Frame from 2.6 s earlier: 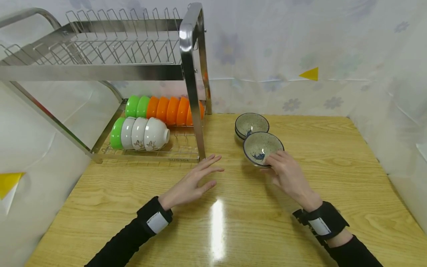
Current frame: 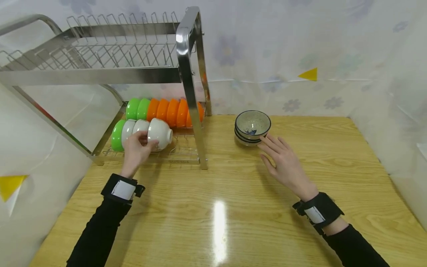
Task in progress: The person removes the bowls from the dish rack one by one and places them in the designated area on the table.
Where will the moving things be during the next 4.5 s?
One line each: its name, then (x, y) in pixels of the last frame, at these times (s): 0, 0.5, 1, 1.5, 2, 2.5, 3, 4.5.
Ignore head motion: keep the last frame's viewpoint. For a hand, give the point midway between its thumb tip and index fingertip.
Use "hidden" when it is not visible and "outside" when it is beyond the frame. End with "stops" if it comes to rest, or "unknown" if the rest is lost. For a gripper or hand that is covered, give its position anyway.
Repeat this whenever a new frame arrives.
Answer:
white bowl with dark floral sprig: (159, 134) (162, 133) (162, 140) (170, 165) (187, 175) (214, 181) (236, 180) (298, 151)
left hand: (156, 138) (157, 137) (155, 147) (162, 168) (181, 180) (212, 190) (226, 192) (172, 159)
right hand: (262, 151) (264, 152) (264, 152) (255, 157) (239, 177) (229, 190) (244, 198) (301, 170)

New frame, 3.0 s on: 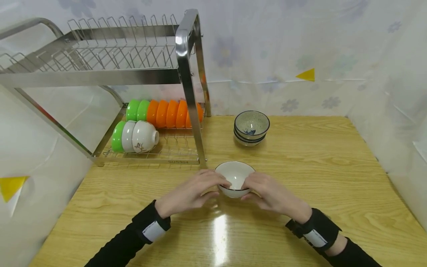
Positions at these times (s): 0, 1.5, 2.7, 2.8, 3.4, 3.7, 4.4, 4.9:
white bowl with dark floral sprig: (235, 179) (296, 151) (296, 134) stops
white bowl with dark floral sprig: (145, 136) (145, 136) (145, 136) (145, 136) (144, 135) (146, 135) (152, 135) (157, 138)
left hand: (226, 191) (171, 159) (138, 144) (138, 142) (142, 140) (142, 140) (148, 140) (153, 146)
right hand: (244, 197) (300, 169) (293, 149) (292, 150) (288, 153) (286, 154) (290, 153) (290, 154)

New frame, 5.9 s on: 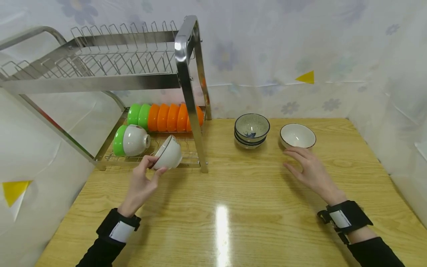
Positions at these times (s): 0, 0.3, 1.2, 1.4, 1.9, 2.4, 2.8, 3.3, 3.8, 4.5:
white bowl with dark floral sprig: (167, 154) (171, 154) (180, 156) (181, 158) (181, 158) (181, 160) (184, 164) (203, 172) (230, 179) (301, 133)
left hand: (166, 166) (170, 167) (181, 170) (181, 172) (182, 172) (184, 174) (187, 180) (205, 190) (225, 196) (146, 148)
right hand: (287, 160) (285, 161) (283, 166) (280, 169) (278, 170) (276, 169) (271, 168) (242, 180) (241, 197) (302, 152)

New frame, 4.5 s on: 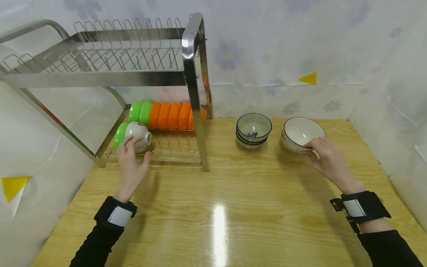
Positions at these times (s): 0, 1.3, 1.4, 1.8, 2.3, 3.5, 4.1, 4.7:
white bowl with red flower: (137, 136) (138, 136) (139, 136) (138, 137) (139, 137) (140, 139) (144, 142) (152, 143)
left hand: (148, 146) (131, 140) (131, 141) (130, 140) (131, 140) (134, 141) (139, 145) (145, 149)
right hand: (304, 153) (298, 148) (298, 150) (301, 152) (299, 154) (294, 155) (291, 156) (290, 160)

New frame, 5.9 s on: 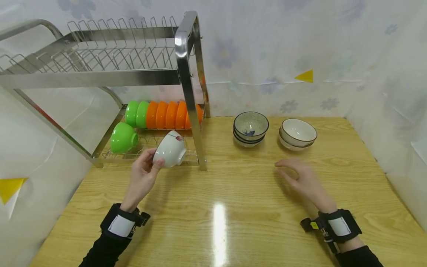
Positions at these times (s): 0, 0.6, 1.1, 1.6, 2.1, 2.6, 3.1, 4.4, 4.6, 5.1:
white bowl with red flower: (170, 149) (175, 151) (180, 154) (183, 161) (210, 168) (239, 175) (286, 137) (302, 128) stops
left hand: (165, 156) (170, 157) (173, 160) (176, 168) (204, 178) (234, 188) (213, 170) (122, 140) (119, 136) (120, 135)
right hand: (278, 170) (268, 176) (270, 170) (263, 167) (247, 172) (250, 190) (290, 154) (300, 138) (298, 139) (296, 144)

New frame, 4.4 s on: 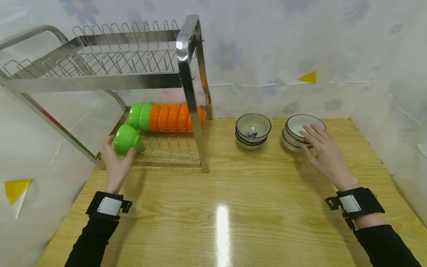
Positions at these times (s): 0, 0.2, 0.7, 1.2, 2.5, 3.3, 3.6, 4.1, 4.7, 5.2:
green bowl: (127, 139) (127, 139) (128, 139) (125, 139) (170, 177) (205, 182) (221, 177) (245, 172) (255, 165) (255, 165)
left hand: (125, 142) (122, 138) (123, 137) (120, 140) (165, 189) (201, 198) (216, 191) (234, 186) (236, 174) (151, 129)
right hand: (303, 140) (301, 141) (299, 145) (300, 146) (298, 148) (294, 149) (290, 150) (287, 151) (284, 150) (276, 149)

